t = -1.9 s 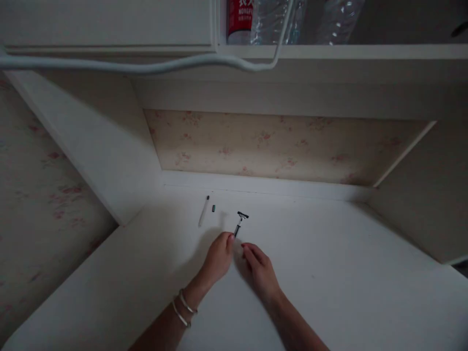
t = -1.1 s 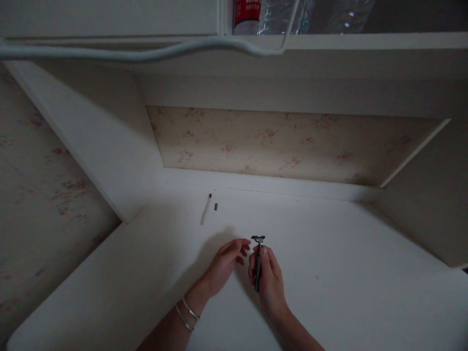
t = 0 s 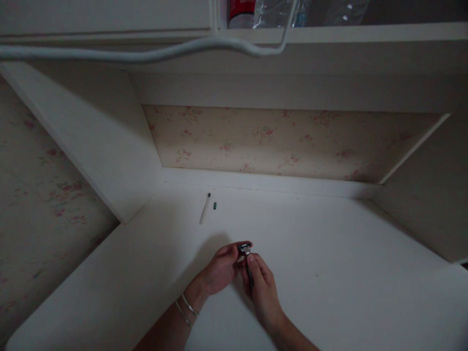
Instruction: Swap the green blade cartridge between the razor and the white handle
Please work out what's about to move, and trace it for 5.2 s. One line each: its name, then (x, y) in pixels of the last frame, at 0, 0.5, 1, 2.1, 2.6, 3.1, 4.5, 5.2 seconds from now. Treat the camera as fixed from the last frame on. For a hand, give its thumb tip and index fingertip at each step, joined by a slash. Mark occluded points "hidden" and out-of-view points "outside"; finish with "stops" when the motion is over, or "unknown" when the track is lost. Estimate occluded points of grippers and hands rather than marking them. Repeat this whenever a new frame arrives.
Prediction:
black and silver razor handle: (249, 272) (256, 265) (256, 226) (248, 215) stops
green blade cartridge: (244, 246) (232, 233) (236, 237) (237, 242) (233, 231) (227, 232) stops
white toothbrush: (205, 209) (205, 209) (205, 209) (205, 209) (205, 209) (205, 209) (246, 243) (241, 244)
left hand: (239, 249)/(247, 244) (226, 237)/(236, 233) (236, 245)/(237, 233) (232, 239)/(235, 235) (227, 236)/(229, 231) (220, 235)/(223, 230) (224, 235)/(226, 232) (224, 234)/(226, 231)
right hand: (249, 255)/(245, 269) (259, 250)/(247, 253) (255, 228)/(254, 224) (250, 215)/(248, 215) (252, 214)/(249, 213) (214, 223)/(211, 218) (247, 262)/(244, 259) (245, 259)/(240, 263)

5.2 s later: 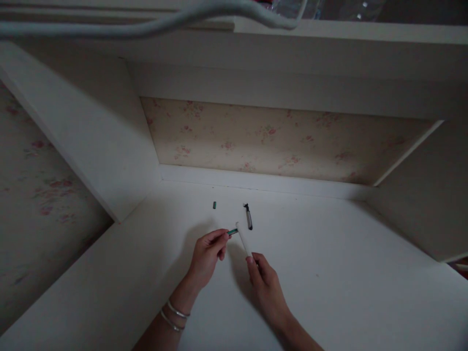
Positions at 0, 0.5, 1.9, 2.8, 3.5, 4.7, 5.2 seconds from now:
white toothbrush: (245, 245) (238, 248) (236, 250) (242, 247) (237, 250) (237, 246) (231, 250)
right hand: (249, 260)/(244, 264) (245, 264)/(239, 269) (243, 264)/(238, 272) (247, 261)/(244, 272) (243, 263)/(237, 268) (240, 257)/(234, 262) (236, 259)/(230, 264)

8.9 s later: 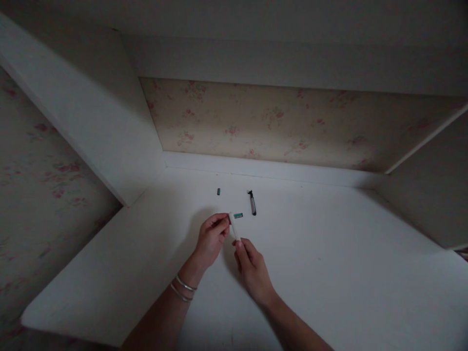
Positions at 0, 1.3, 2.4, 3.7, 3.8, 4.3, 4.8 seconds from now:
white toothbrush: (235, 231) (239, 227) (240, 227) (237, 229) (244, 226) (295, 216) (316, 213)
right hand: (239, 242)/(233, 248) (241, 242)/(235, 246) (242, 240)/(236, 245) (241, 241)/(233, 245) (245, 238)/(237, 242) (296, 222)/(294, 220) (319, 216)/(316, 217)

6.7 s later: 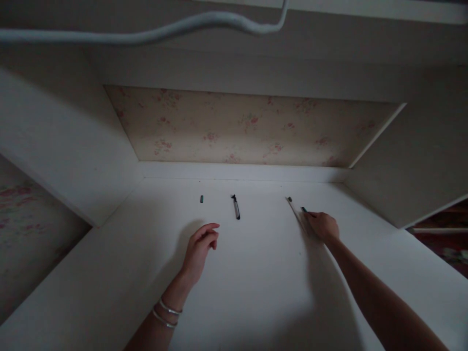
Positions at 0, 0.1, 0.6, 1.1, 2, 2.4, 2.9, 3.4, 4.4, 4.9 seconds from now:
black and silver razor handle: (236, 208) (236, 208) (236, 208) (236, 208) (237, 203) (241, 202) (238, 248) (237, 252) (236, 257) (235, 256)
green blade cartridge: (202, 199) (202, 199) (202, 199) (201, 201) (207, 213) (211, 220) (210, 223) (214, 225) (221, 229) (224, 232)
left hand: (217, 235)/(218, 227) (216, 234)/(219, 227) (214, 229)/(217, 226) (203, 205)/(206, 199) (208, 209)/(210, 206) (205, 220)/(209, 217) (203, 224)/(209, 219) (207, 225)/(213, 221) (215, 234)/(218, 227) (216, 234)/(220, 231)
right hand: (306, 213)/(307, 213) (305, 213)/(306, 213) (306, 212)/(307, 213) (279, 215)/(277, 218) (235, 205)/(238, 201) (241, 204)/(238, 201) (236, 231)/(231, 237) (237, 235)/(231, 244) (234, 241)/(232, 256) (233, 240)/(231, 255)

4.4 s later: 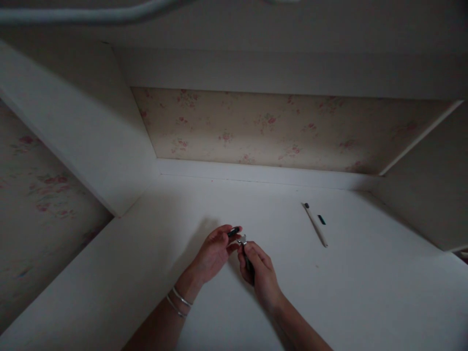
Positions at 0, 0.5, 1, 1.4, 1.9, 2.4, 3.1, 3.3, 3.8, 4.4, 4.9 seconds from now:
black and silver razor handle: (247, 262) (247, 261) (245, 262) (246, 264) (246, 264) (245, 261) (245, 264) (246, 267) (248, 274) (246, 273) (245, 271)
green blade cartridge: (233, 231) (237, 235) (237, 236) (238, 236) (237, 238) (236, 238) (237, 241) stops
left hand: (227, 236)/(230, 228) (227, 236)/(232, 233) (230, 240)/(235, 231) (231, 242)/(236, 233) (231, 243)/(237, 234) (230, 244)/(236, 234) (229, 247)/(233, 238) (228, 249)/(234, 240) (226, 251)/(234, 242) (227, 252)/(236, 244) (228, 248)/(234, 238)
right hand: (245, 245)/(243, 260) (245, 244)/(242, 259) (243, 246)/(240, 260) (243, 245)/(239, 260) (242, 245)/(239, 261) (242, 248)/(240, 264) (242, 246)/(241, 266) (241, 249)/(240, 268) (241, 251)/(235, 268) (241, 250)/(234, 265) (240, 249)/(237, 268)

